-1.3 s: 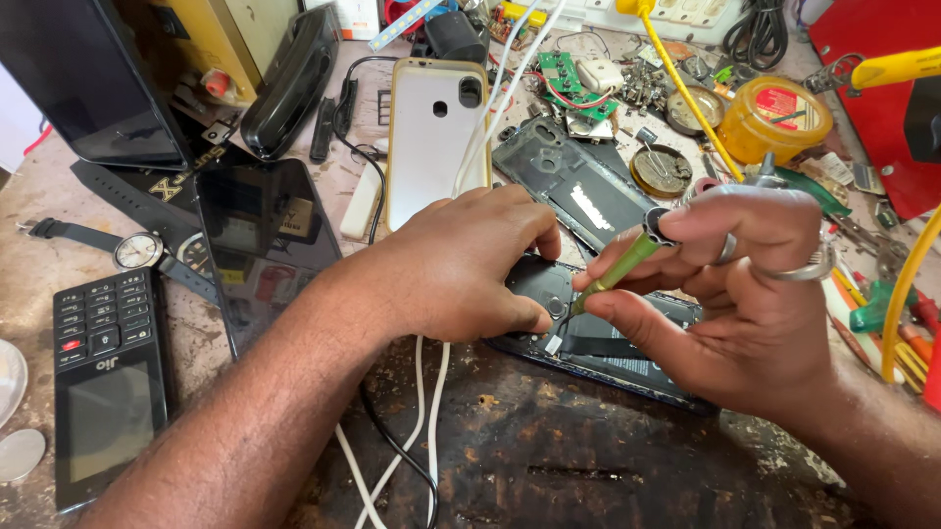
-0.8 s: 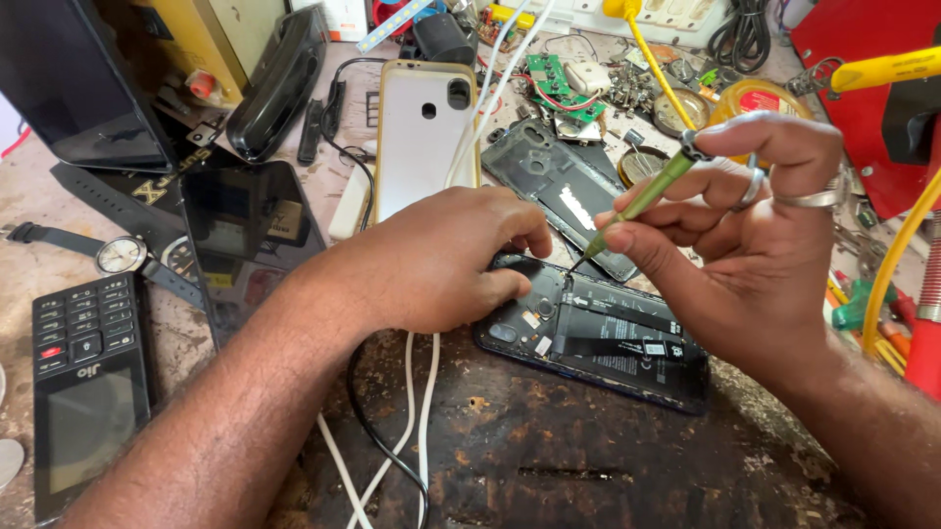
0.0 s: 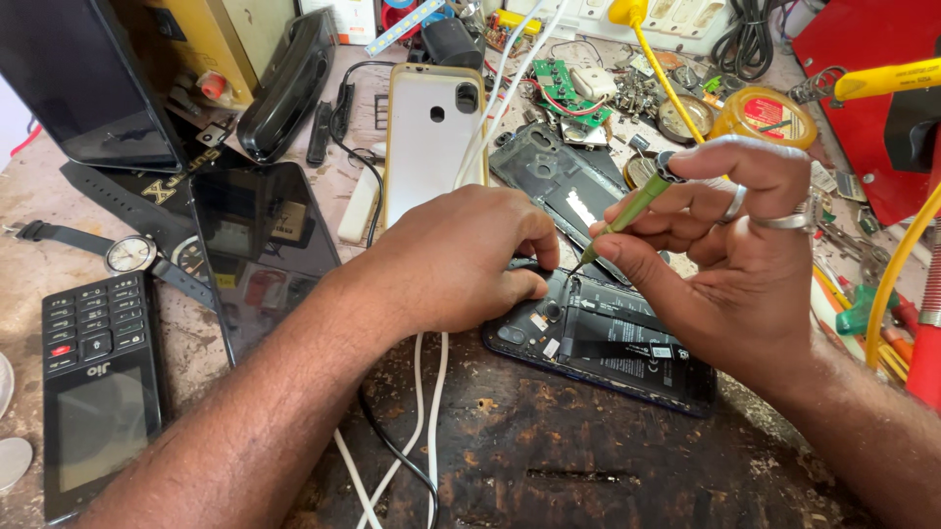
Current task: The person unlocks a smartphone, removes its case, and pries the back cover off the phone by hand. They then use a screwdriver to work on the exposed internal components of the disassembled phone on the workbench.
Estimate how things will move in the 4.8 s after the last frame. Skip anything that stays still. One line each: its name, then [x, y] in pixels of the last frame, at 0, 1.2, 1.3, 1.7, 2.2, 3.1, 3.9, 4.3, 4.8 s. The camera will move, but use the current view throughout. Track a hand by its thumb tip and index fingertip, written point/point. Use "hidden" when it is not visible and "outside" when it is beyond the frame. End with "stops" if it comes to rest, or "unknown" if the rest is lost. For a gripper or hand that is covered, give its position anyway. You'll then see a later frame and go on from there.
green precision screwdriver: [626, 215] [592, 217] [616, 216] [613, 215] [619, 214] [609, 209] [705, 132] [697, 137] [616, 225]
left hand: [538, 292]/[540, 267] [548, 277]/[537, 261] [542, 275]/[542, 265] [541, 271]/[552, 266] [546, 275]/[552, 269] [557, 282]/[553, 266] [537, 278]/[541, 249] [551, 193]/[565, 188] [536, 296]/[544, 248]
right hand: [615, 248]/[689, 171] [593, 247]/[625, 176] [599, 235]/[650, 163] [610, 234]/[655, 169] [605, 234]/[665, 163] [601, 241]/[654, 151] [692, 155]/[795, 59] [679, 158]/[782, 56] [609, 259]/[667, 163]

